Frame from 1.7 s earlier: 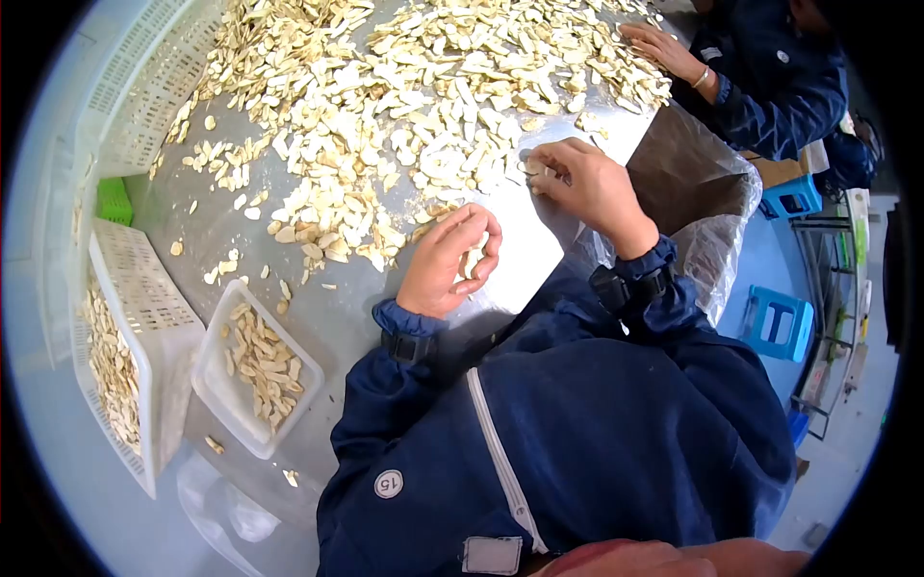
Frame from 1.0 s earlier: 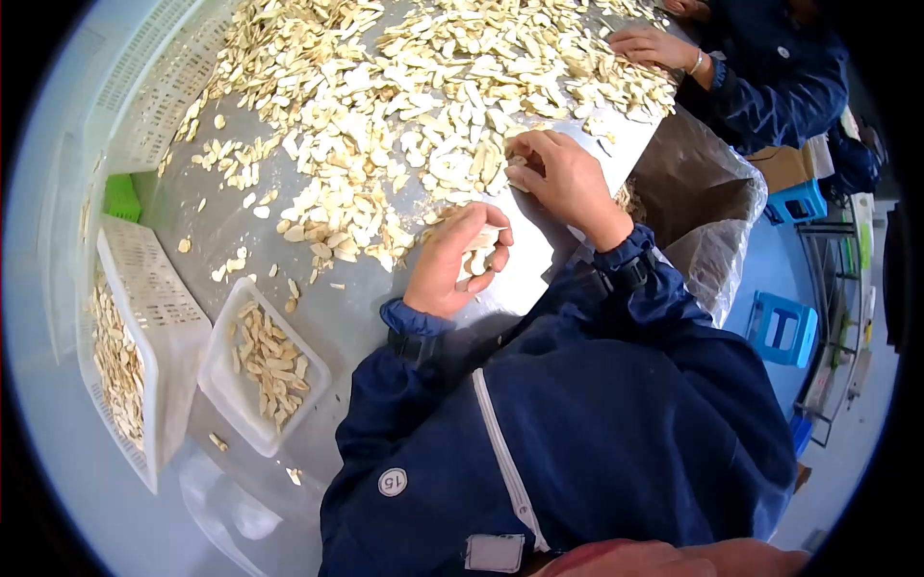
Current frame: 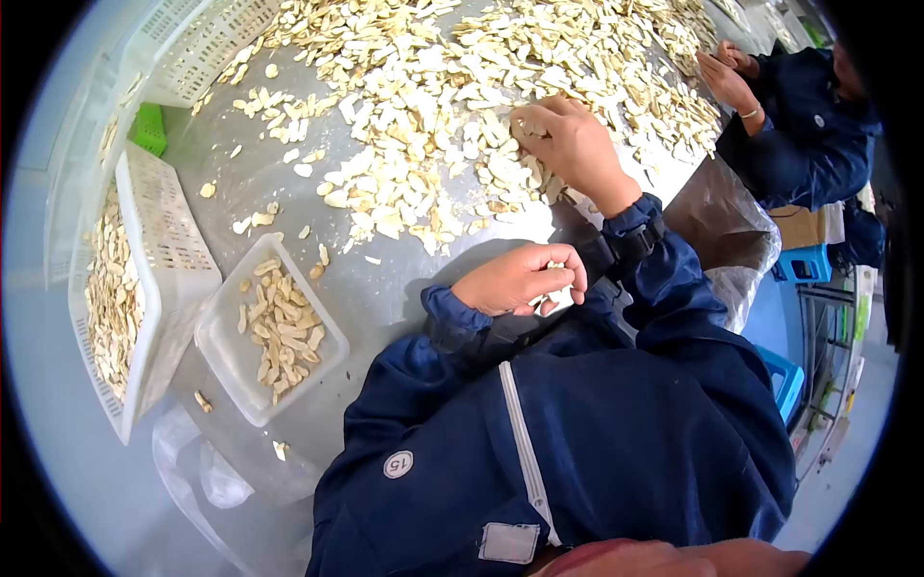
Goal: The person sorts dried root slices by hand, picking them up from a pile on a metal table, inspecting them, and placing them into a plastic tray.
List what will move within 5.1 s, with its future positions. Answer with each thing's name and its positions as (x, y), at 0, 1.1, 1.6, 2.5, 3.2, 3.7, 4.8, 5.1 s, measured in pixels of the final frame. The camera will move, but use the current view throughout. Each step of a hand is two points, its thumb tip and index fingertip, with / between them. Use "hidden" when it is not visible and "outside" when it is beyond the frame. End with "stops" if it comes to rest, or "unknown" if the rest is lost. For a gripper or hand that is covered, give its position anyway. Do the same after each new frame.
handful of dried root slices: (554, 296) (553, 289) (550, 299) (534, 259) (534, 268) (540, 303) (534, 306) (554, 291)
left hand: (573, 280)/(578, 291) (571, 276)/(578, 288) (570, 282)/(577, 295) (553, 238)/(567, 233) (557, 243)/(567, 249) (568, 280)/(577, 285) stops
right hand: (526, 136)/(521, 119) (583, 86)/(582, 81) (398, 154)/(373, 122) (611, 144)/(603, 131) (565, 145)/(561, 133) (445, 245)/(401, 209) (369, 255)/(329, 208) (537, 181)/(531, 176)

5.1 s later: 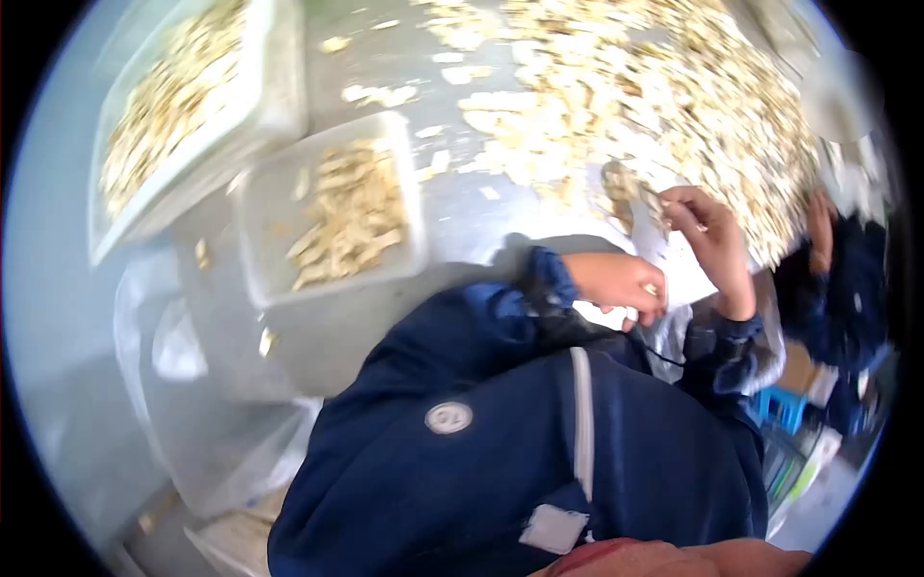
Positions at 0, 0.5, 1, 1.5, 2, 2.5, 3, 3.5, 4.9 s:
handful of dried root slices: (635, 306) (640, 295) (640, 293) (640, 289) (637, 258) stops
left hand: (653, 308)/(656, 315) (658, 298)/(661, 306) (661, 296)/(662, 303) (666, 280)/(665, 290) (657, 217)/(668, 243) (660, 227)/(663, 247) stops
right hand: (671, 208)/(664, 201) (699, 234)/(707, 213) (699, 218)/(693, 198) (693, 227)/(698, 219) (680, 252)/(685, 237) (700, 238)/(700, 221) (681, 230)/(684, 205) (741, 267)/(743, 258) (706, 206)/(715, 196)

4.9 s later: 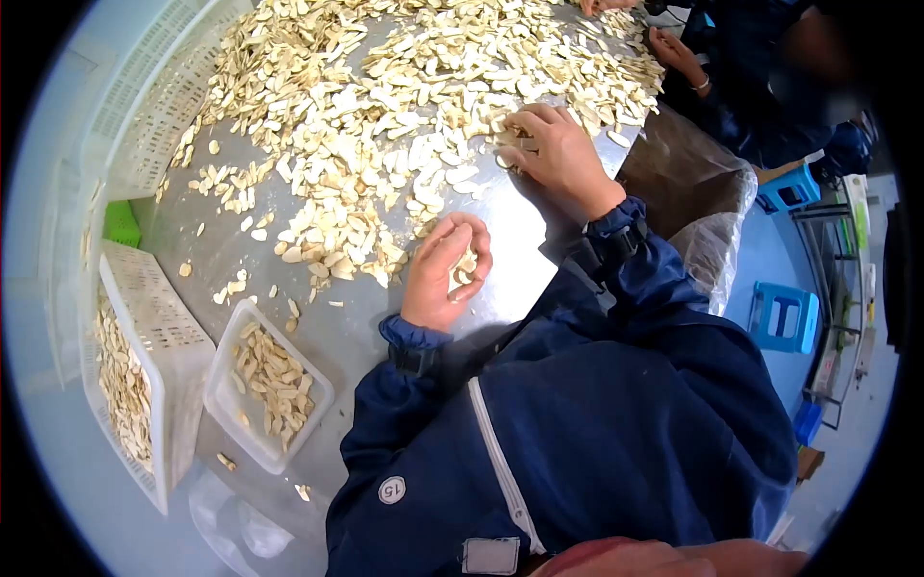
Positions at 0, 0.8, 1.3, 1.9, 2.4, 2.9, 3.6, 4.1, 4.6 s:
oval cream root slice: hidden hidden hidden hidden hidden hidden (587, 142) (569, 154) hidden
left hand: (461, 226)/(476, 229) (463, 227)/(476, 229) (464, 227)/(477, 228) (463, 226)/(476, 230) (441, 215)/(478, 216) (448, 220)/(474, 217) (453, 221)/(476, 202) (460, 225)/(482, 219) (458, 227)/(480, 220)
right hand: (510, 143)/(513, 124) (523, 147)/(524, 138) (529, 81)/(527, 72) (511, 110)/(508, 90) (505, 164)/(479, 130) (582, 153)/(575, 141) (605, 137)/(606, 127) (584, 166)/(577, 146) (553, 185)/(551, 172)

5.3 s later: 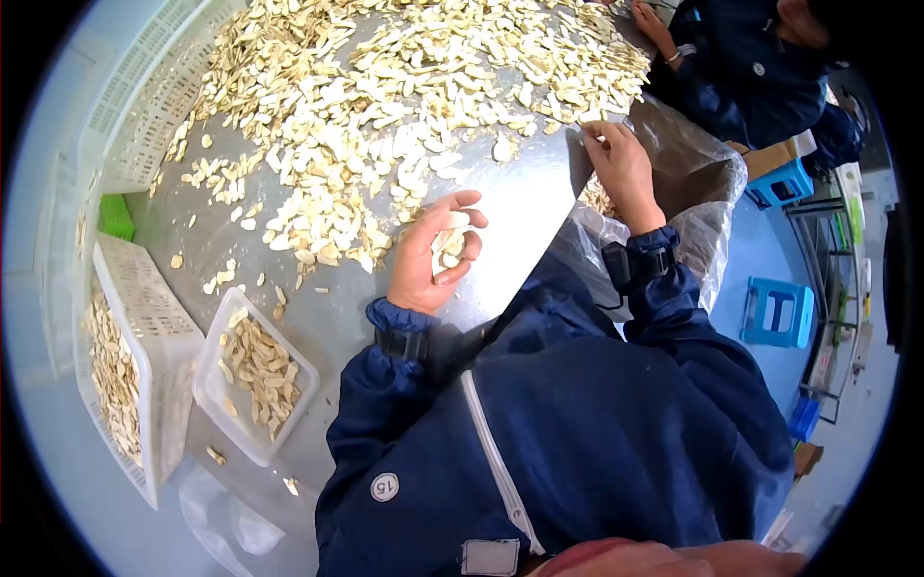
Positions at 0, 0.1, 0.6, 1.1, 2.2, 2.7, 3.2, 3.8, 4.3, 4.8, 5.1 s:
left hand: (441, 204)/(470, 195) (442, 202)/(470, 192) (437, 200)/(470, 195) (442, 207)/(465, 206) (443, 217)/(454, 206) (441, 208)/(458, 210) (447, 208)/(464, 211) (442, 207)/(461, 210) (441, 208)/(458, 212) (447, 209)/(465, 215) (462, 217)/(481, 229)
right hand: (589, 140)/(584, 130) (578, 127)/(576, 114) (565, 111)/(562, 94) (571, 98)/(567, 85) (362, 251)/(338, 228) (505, 164)/(494, 147) (472, 124)/(461, 111) (485, 112)/(483, 106) (450, 153)/(444, 144) (456, 142)/(442, 135) (427, 184)/(401, 175)

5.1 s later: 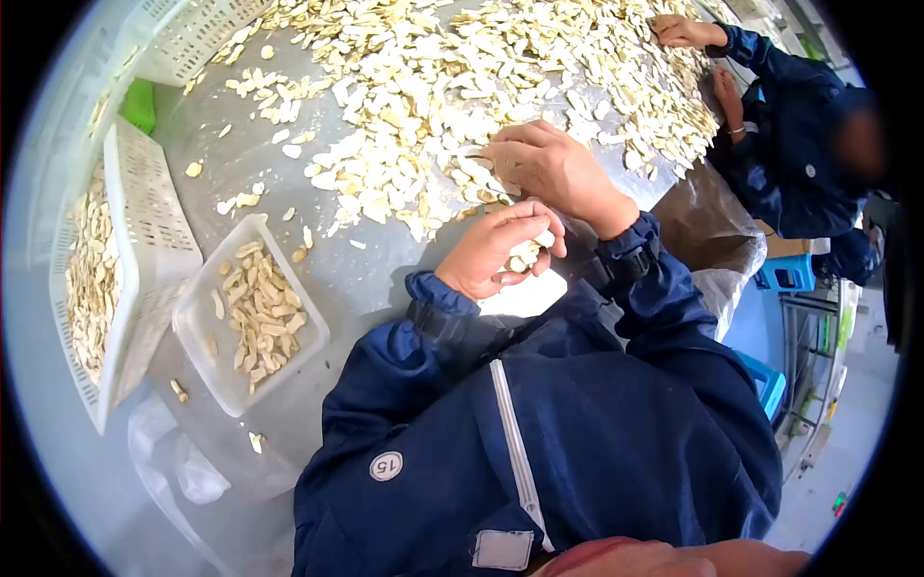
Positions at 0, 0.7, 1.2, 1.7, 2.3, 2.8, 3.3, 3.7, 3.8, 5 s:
handful of dried root slices: (525, 252) (524, 256) (529, 259) (521, 242) (523, 238) (527, 252) (533, 267) (515, 229) (516, 230) (519, 239)
left hand: (543, 216)/(556, 233) (544, 215)/(556, 236) (550, 222)/(560, 242) (523, 190)/(550, 222) (518, 183)/(553, 217) (547, 222)/(556, 238) (557, 237)/(561, 258) (506, 178)/(545, 196) (510, 188)/(537, 205) (530, 207)/(549, 218)
right hand: (512, 172)/(490, 154) (572, 160)/(557, 144) (555, 175)/(551, 168) (548, 164)/(547, 153) (565, 178)/(557, 160) (563, 138)/(557, 122) (528, 182)/(527, 167) (556, 164)/(556, 148) (535, 183)/(529, 164) (631, 104)/(630, 100)

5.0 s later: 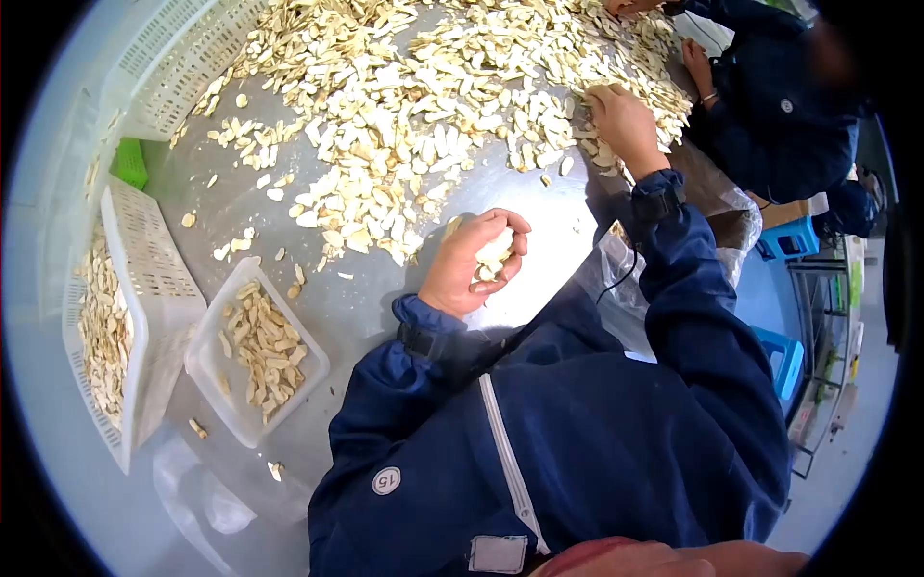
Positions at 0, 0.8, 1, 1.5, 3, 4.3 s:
handful of dried root slices: (492, 252) (484, 241) (487, 249) (497, 275) (507, 276) (521, 289)
left hand: (499, 220)/(519, 227) (466, 194)/(509, 205) (480, 205)/(510, 215) (516, 237)/(532, 250) (525, 243)/(537, 259) (543, 277)/(556, 279)
right hand: (595, 98)/(593, 94) (519, 161)/(499, 142) (478, 141)/(467, 109) (515, 137)/(509, 114) (578, 175)/(570, 160) (407, 211)/(387, 193)

